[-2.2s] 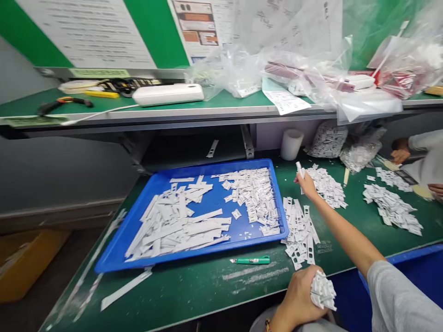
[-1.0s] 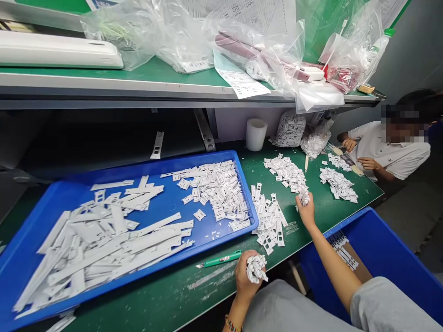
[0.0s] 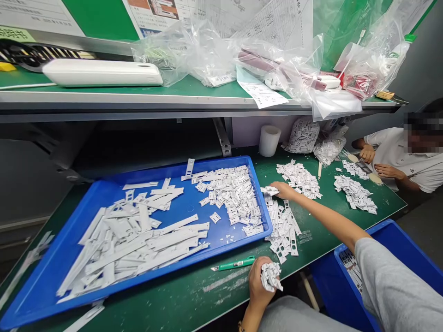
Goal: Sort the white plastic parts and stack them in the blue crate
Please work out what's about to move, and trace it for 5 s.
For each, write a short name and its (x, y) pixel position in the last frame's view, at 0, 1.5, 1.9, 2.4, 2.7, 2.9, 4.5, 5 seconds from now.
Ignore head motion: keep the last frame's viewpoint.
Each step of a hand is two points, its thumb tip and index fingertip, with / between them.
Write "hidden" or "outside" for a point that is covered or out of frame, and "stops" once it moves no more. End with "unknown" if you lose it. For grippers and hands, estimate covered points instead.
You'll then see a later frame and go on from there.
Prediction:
bundle of white plastic strips: (271, 276) (313, 223) (317, 220) (352, 250) (405, 287) (430, 308) hidden hidden
small bunch of white plastic strips: (269, 191) (335, 221) (332, 219) hidden hidden hidden hidden hidden
left hand: (271, 271)/(271, 266) (322, 219)/(315, 215) (328, 222)/(317, 215) (368, 254)/(358, 244) (431, 296)/(412, 281) outside/(431, 297) unknown
right hand: (275, 193)/(269, 191) (329, 219)/(332, 216) (325, 221)/(328, 215) (357, 253)/(355, 240) (415, 292)/(404, 277) outside/(418, 290) outside unknown

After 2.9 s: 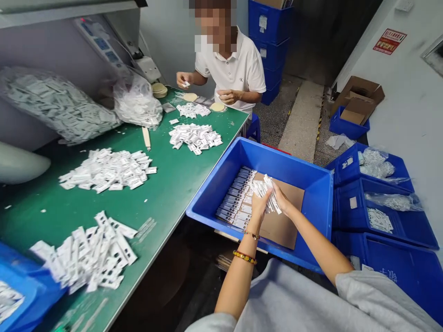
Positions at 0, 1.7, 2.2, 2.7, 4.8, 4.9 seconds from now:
bundle of white plastic strips: (266, 193) hidden hidden (254, 208) (233, 213) (232, 213)
right hand: (272, 184)/(263, 185) (267, 215)/(263, 208) unknown

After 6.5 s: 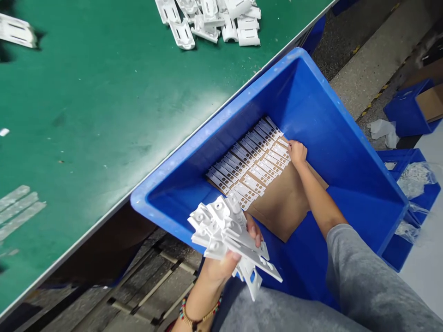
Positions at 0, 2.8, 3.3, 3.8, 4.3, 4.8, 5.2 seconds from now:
bundle of white plastic strips: (230, 239) hidden (222, 256) (221, 249) (220, 250) (241, 236) (235, 224)
right hand: (291, 145)/(288, 144) (265, 172)/(265, 172) (261, 174)/(260, 173) (251, 187)/(250, 187) (242, 201)/(242, 202) (254, 191)/(254, 193) (258, 229)/(259, 222)

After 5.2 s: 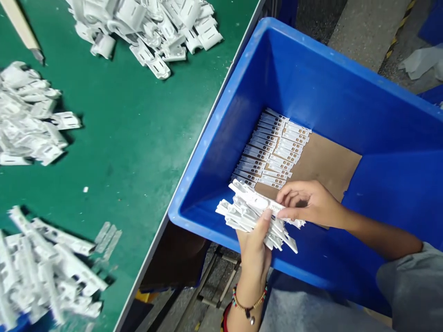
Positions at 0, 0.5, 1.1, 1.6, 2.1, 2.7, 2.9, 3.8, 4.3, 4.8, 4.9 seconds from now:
bundle of white plastic strips: (255, 218) (229, 240) (225, 246) (247, 227) (249, 216) (247, 219) (252, 218) (255, 217) (250, 221) (252, 217) (253, 216)
white slotted plastic strip: (271, 207) (276, 182) (265, 190) hidden hidden hidden hidden hidden hidden hidden hidden
white slotted plastic strip: hidden hidden hidden hidden (292, 193) (287, 202) (286, 203) (301, 222) stops
white slotted plastic strip: hidden hidden hidden hidden hidden hidden (257, 204) (293, 187) (287, 201) stops
left hand: (267, 210)/(257, 201) (231, 244)/(235, 218) (237, 255)/(229, 233) (259, 224)/(256, 214) (270, 211)/(261, 201) (263, 212)/(253, 205) (271, 212)/(259, 206) (277, 217)/(265, 205) (266, 212)/(256, 203) (270, 211)/(262, 200) (272, 211)/(262, 198)
right hand: (275, 218)/(277, 211) (279, 187)/(279, 184) (268, 198)/(266, 193) (266, 193)/(266, 192) (288, 185)/(283, 178) (289, 208)/(287, 206) (289, 207)/(290, 211) (290, 190)/(292, 190) (290, 207)/(290, 203) stops

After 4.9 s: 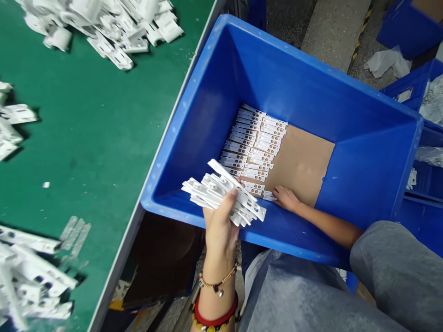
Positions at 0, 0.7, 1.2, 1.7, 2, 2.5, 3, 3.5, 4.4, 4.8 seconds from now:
white slotted plastic strip: (230, 178) (267, 169) (274, 185) (273, 186) (276, 190) (276, 190) (276, 190) (276, 190) hidden hidden
white slotted plastic strip: hidden hidden hidden hidden hidden (275, 173) (276, 182) (273, 184) stops
left hand: (240, 188)/(234, 180) (244, 187)/(234, 182) (241, 187)/(231, 184) (241, 187)/(232, 182) (248, 185)/(234, 177) (250, 187)/(243, 183) stops
right hand: (274, 199)/(274, 197) (267, 154)/(253, 152) (274, 187)/(273, 185) (277, 189)/(276, 187) (259, 178)/(257, 176) (270, 175)/(271, 173) (277, 186)/(276, 183) (277, 188)/(277, 187) stops

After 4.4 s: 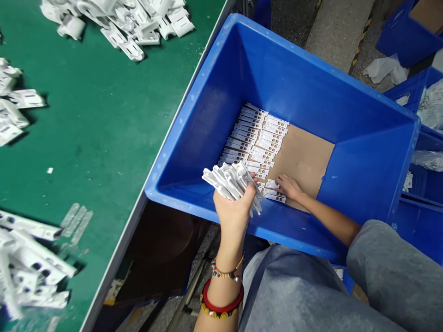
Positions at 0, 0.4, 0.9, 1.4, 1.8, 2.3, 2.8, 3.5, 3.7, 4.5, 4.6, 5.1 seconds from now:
bundle of white plastic strips: (233, 184) (233, 185) (233, 184) (232, 183) (239, 182) (194, 211) (186, 228) (238, 172) (230, 171) stops
white slotted plastic strip: hidden hidden hidden hidden hidden hidden hidden (284, 149) (289, 160) (280, 174) (277, 172) (276, 174)
left hand: (253, 182)/(247, 175) (254, 182)/(248, 176) (255, 181)/(248, 175) (254, 181)/(248, 176) (256, 179)/(249, 175) (226, 198)/(212, 189) (210, 214)/(195, 207) (257, 170)/(248, 164) (244, 164)/(236, 159) (244, 171)/(238, 168) (245, 168)/(237, 165) (247, 166)/(235, 160)
right hand: (275, 188)/(276, 186) (275, 187)/(276, 186) (276, 183)/(275, 185) (275, 188)/(275, 186) (273, 188)/(274, 186) (269, 187)/(266, 184) (260, 192)/(254, 186) (295, 133)/(280, 132) (283, 161)/(280, 157) (281, 178)/(275, 172) (283, 176)/(275, 167) (281, 174)/(278, 174)

